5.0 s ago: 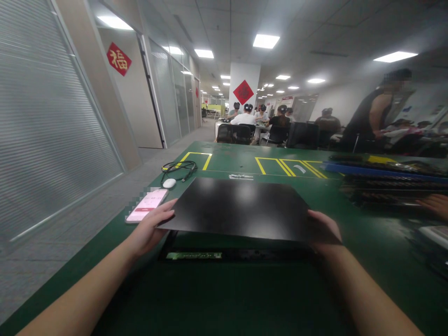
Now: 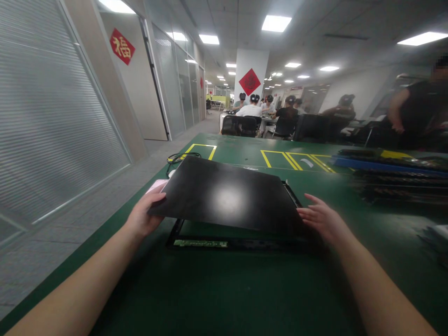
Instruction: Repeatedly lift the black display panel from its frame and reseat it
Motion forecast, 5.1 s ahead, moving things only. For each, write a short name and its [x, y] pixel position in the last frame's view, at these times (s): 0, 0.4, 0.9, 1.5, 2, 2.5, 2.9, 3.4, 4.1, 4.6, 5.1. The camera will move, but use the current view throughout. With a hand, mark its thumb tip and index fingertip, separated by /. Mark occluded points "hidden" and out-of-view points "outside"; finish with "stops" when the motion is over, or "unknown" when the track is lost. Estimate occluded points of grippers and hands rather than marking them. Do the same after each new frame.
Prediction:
black display panel: [228, 194] [237, 200] [239, 201] [240, 202] stops
left hand: [169, 194]/[176, 182] [186, 202]/[193, 189] [188, 205]/[194, 192] [190, 205]/[196, 193] [191, 204]/[196, 192] [189, 208]/[192, 193] [190, 207]/[191, 193] [190, 207]/[192, 194] [190, 211]/[192, 196] stops
right hand: [306, 208]/[303, 197] [309, 209]/[308, 204] [307, 210]/[307, 204] [308, 211]/[307, 206] [307, 212]/[305, 208] [308, 213]/[304, 210] [307, 213]/[304, 210] stops

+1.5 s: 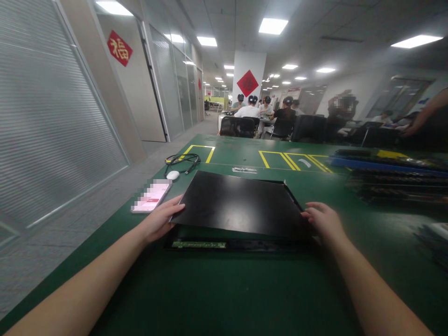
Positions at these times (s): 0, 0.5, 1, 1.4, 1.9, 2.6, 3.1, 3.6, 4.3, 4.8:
right hand: [306, 211]/[305, 205] [305, 212]/[303, 208] [306, 213]/[302, 209] [305, 213]/[302, 210] stops

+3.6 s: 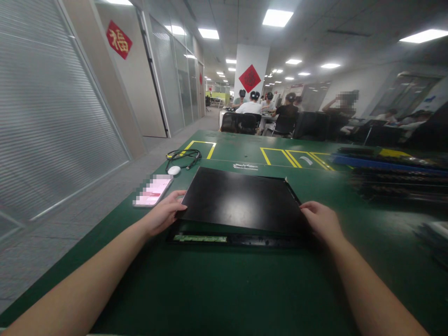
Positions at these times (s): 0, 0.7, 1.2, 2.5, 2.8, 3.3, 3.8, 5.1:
left hand: [190, 208]/[190, 193] [190, 208]/[190, 194] [189, 209]/[189, 194] [191, 207]/[189, 204] [191, 208]/[190, 205] [192, 210]/[190, 205] [193, 210]/[189, 205] [192, 229]/[200, 212]

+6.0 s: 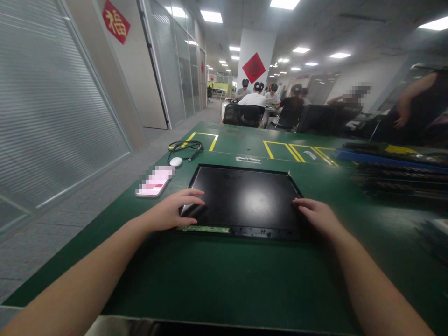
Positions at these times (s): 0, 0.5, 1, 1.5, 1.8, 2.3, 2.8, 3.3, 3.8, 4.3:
left hand: [195, 220]/[204, 207] [191, 198]/[193, 196] [190, 199]/[192, 196] [189, 200]/[193, 197] [189, 198]/[194, 193] [186, 198]/[194, 190] stops
right hand: [300, 207]/[293, 203] [305, 204]/[298, 200] [306, 209]/[298, 203] [304, 209]/[297, 203] [306, 210]/[299, 203] [308, 209]/[299, 204] stops

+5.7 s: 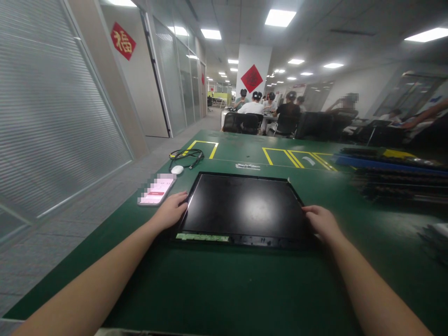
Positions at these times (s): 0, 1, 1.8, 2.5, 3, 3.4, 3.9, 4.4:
black display panel: [244, 203] [242, 201] [241, 201] [240, 200] [242, 195] [251, 192] [273, 193] [326, 190]
left hand: [187, 203]/[193, 197] [190, 197]/[185, 185] [192, 198]/[195, 190] [197, 199]/[197, 187] [196, 200]/[197, 181] [192, 194]/[193, 180] [194, 192]/[195, 195] [200, 206]/[204, 201]
right hand: [307, 215]/[301, 210] [307, 215]/[301, 211] [305, 215]/[300, 210] [305, 214]/[299, 211] [304, 205]/[300, 204] [320, 195]/[310, 191] [338, 202]/[339, 201] [353, 202]/[364, 202]

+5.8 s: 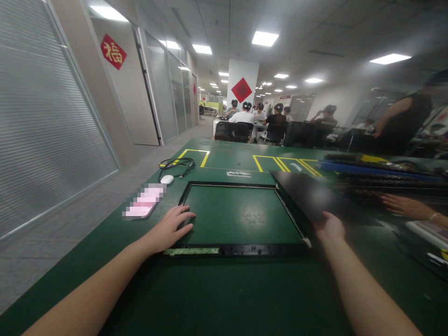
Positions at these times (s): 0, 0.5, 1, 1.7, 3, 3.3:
black display panel: [316, 198] [317, 198] [316, 196] [290, 186] [224, 198] [228, 201]
left hand: [192, 226]/[196, 217] [193, 226]/[196, 218] [192, 225]/[196, 217] [175, 200]/[177, 193] [168, 202]/[174, 193] [173, 204]/[177, 197]
right hand: [321, 213]/[326, 211] [321, 212]/[325, 210] [318, 209]/[320, 203] [314, 208]/[315, 199] [291, 216]/[287, 210] [296, 216]/[292, 211]

